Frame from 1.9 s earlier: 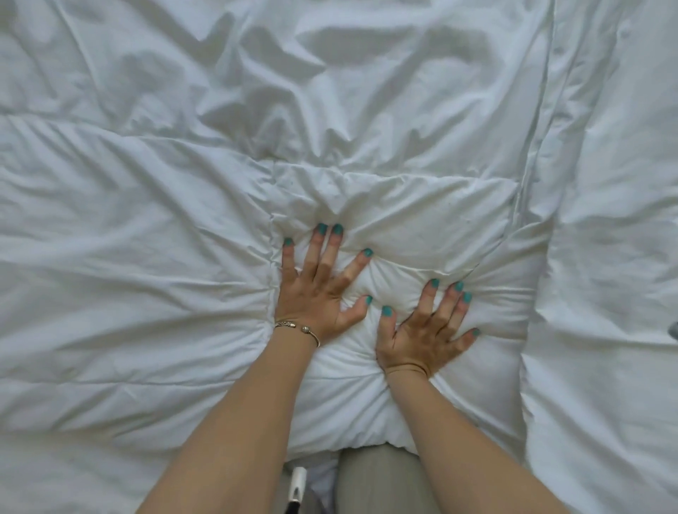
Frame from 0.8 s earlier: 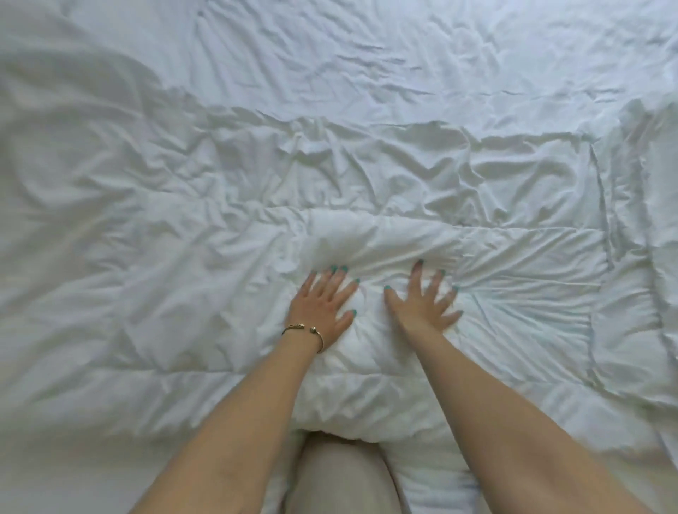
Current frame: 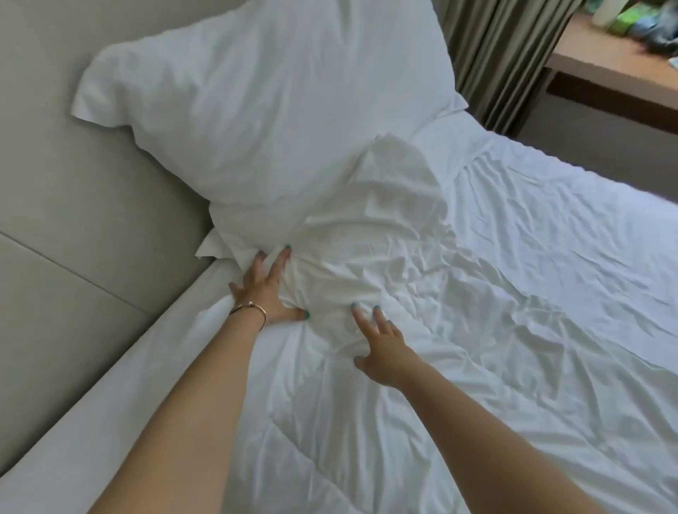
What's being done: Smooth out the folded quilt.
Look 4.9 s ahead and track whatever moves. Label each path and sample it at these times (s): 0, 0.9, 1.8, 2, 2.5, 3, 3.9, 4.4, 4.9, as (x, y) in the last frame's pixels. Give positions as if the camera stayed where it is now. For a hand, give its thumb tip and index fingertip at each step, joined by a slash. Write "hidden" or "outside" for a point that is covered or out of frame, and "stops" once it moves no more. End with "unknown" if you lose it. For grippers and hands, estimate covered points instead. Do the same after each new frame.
white quilt: (413, 382) outside outside outside outside outside outside outside outside
left hand: (310, 315)/(289, 247) outside outside outside outside outside outside outside outside
right hand: (359, 356)/(354, 304) outside outside outside outside outside outside outside outside

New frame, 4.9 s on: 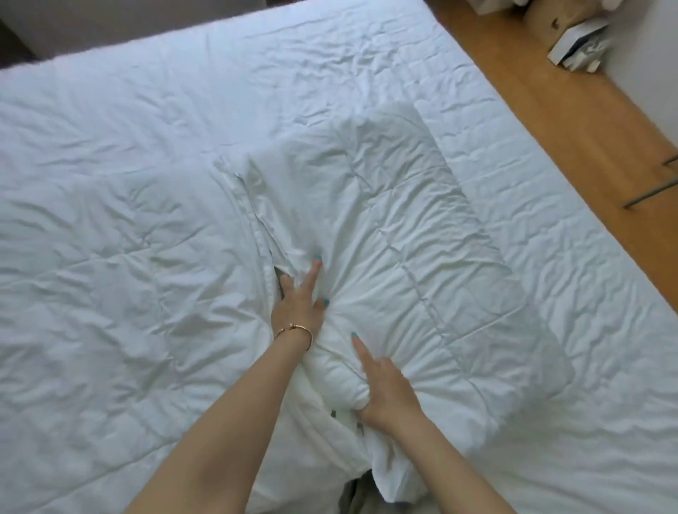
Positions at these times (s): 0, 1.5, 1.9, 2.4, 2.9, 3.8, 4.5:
white quilt: (275, 307) (315, 315) (224, 379) outside outside (49, 372) (72, 387)
left hand: (323, 296)/(318, 255) (342, 315)/(315, 285) (267, 402)/(267, 362) outside outside (3, 444)/outside outside
right hand: (346, 404)/(356, 331) (469, 239)/(482, 179) (283, 283)/(234, 160) outside outside outside/(16, 307) (105, 373)/(189, 300)

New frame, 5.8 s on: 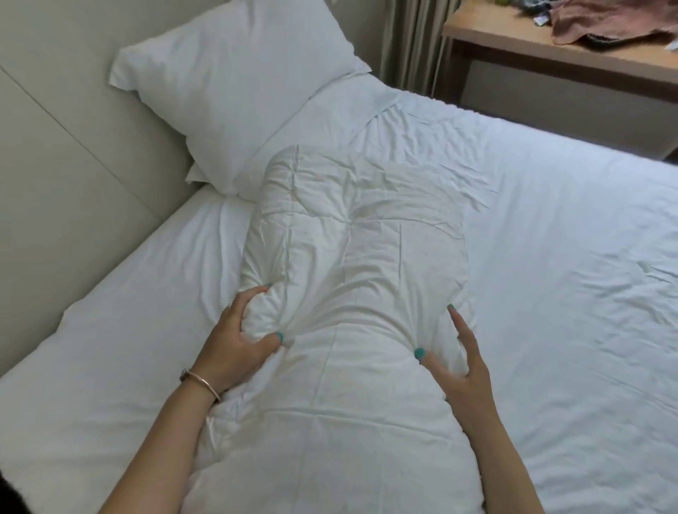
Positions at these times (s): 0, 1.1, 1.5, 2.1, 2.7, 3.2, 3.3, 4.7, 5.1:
white quilt: (344, 334) (272, 345) (268, 383) (226, 499) (190, 452) (167, 314) (161, 300) (177, 335) (182, 324)
left hand: (283, 340)/(274, 290) (166, 307)/(176, 278) (104, 395)/(112, 356) outside outside outside outside (48, 323)/(45, 298) (91, 265)/(92, 243)
right hand: (415, 351)/(450, 306) (243, 334)/(275, 313) (192, 445)/(230, 421) outside outside outside outside (46, 336)/(72, 309) (100, 262)/(128, 240)

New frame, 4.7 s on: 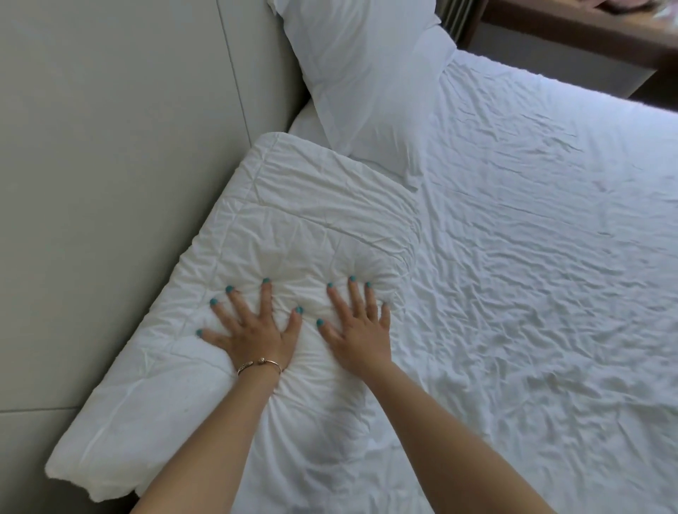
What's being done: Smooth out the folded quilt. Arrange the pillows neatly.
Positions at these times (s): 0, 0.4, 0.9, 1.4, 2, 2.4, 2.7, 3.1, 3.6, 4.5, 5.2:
white pillow: (355, 48) (355, 48) (355, 48) (356, 20) (370, 27) (412, 39) (380, 66) (276, 299) (299, 293) (310, 222) (316, 257)
left hand: (298, 308)/(263, 283) (333, 229)/(314, 205) (326, 158)/(308, 137) (329, 182)/(309, 158) (342, 151)/(316, 126) (354, 86)/(327, 60) (269, 42)/outside (168, 383)/(142, 339) (168, 363)/(131, 322) (269, 141)/(232, 138) (260, 156)/(203, 113)
right hand: (320, 320)/(331, 284) (349, 224)/(359, 195) (335, 135)/(352, 104) (329, 92)/(370, 67) (404, 107)/(415, 64) (430, 110)/(416, 36) (420, 126)/outside (300, 446)/(276, 343) (329, 300)/(356, 232) (358, 170)/(413, 158) (380, 204)/(456, 115)

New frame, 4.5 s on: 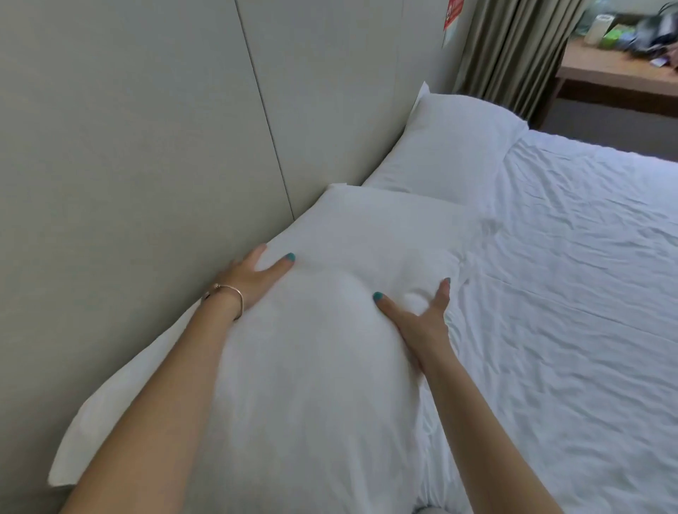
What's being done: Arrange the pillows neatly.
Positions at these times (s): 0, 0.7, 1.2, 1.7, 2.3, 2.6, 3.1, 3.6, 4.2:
white pillow: (318, 350) (282, 452) outside outside (269, 362) stops
white pillow: (450, 148) (450, 148) (450, 148) (450, 148) (450, 148) (450, 148) (450, 148) (450, 169) (612, 308)
left hand: (294, 258)/(268, 247) (255, 310)/(221, 256) (100, 414)/(80, 339) (194, 421)/(181, 366) (304, 322)/(282, 281) (369, 238)/(356, 216) (390, 237)/(394, 212) (398, 243)/(399, 237) (533, 355)/(536, 333)
right hand: (378, 295)/(446, 277) (366, 382)/(464, 286) outside/(313, 433) (237, 505)/(286, 413) (333, 359)/(338, 314) (401, 255)/(405, 243) (433, 243)/(450, 218) (464, 234)/(467, 213) (592, 403)/(609, 368)

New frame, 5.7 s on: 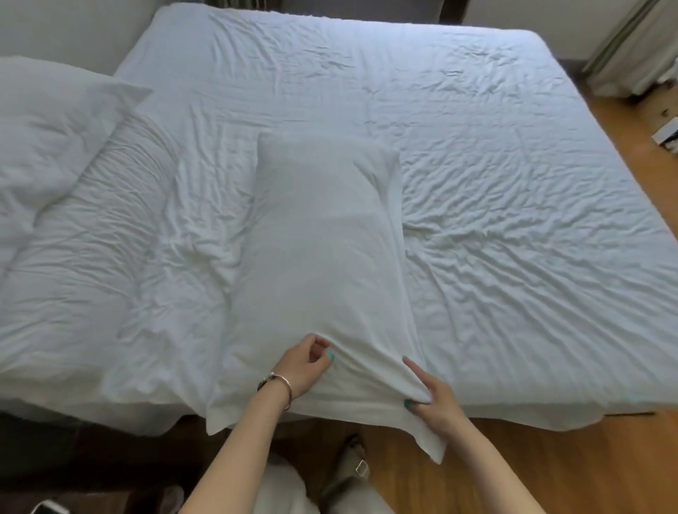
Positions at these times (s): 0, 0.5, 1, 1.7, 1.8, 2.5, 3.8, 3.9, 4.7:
white pillow: (323, 276) (327, 257) (305, 219) (308, 210) (313, 211) outside outside outside outside
left hand: (331, 356)/(330, 349) (300, 293)/(275, 284) (297, 243)/(260, 226) (299, 228)/(251, 189) (296, 220)/(245, 173) outside outside outside outside
right hand: (409, 403)/(402, 360) (378, 321)/(389, 305) (344, 244)/(389, 236) (347, 226)/(389, 182) (354, 221)/(391, 170) (66, 61)/outside outside outside outside

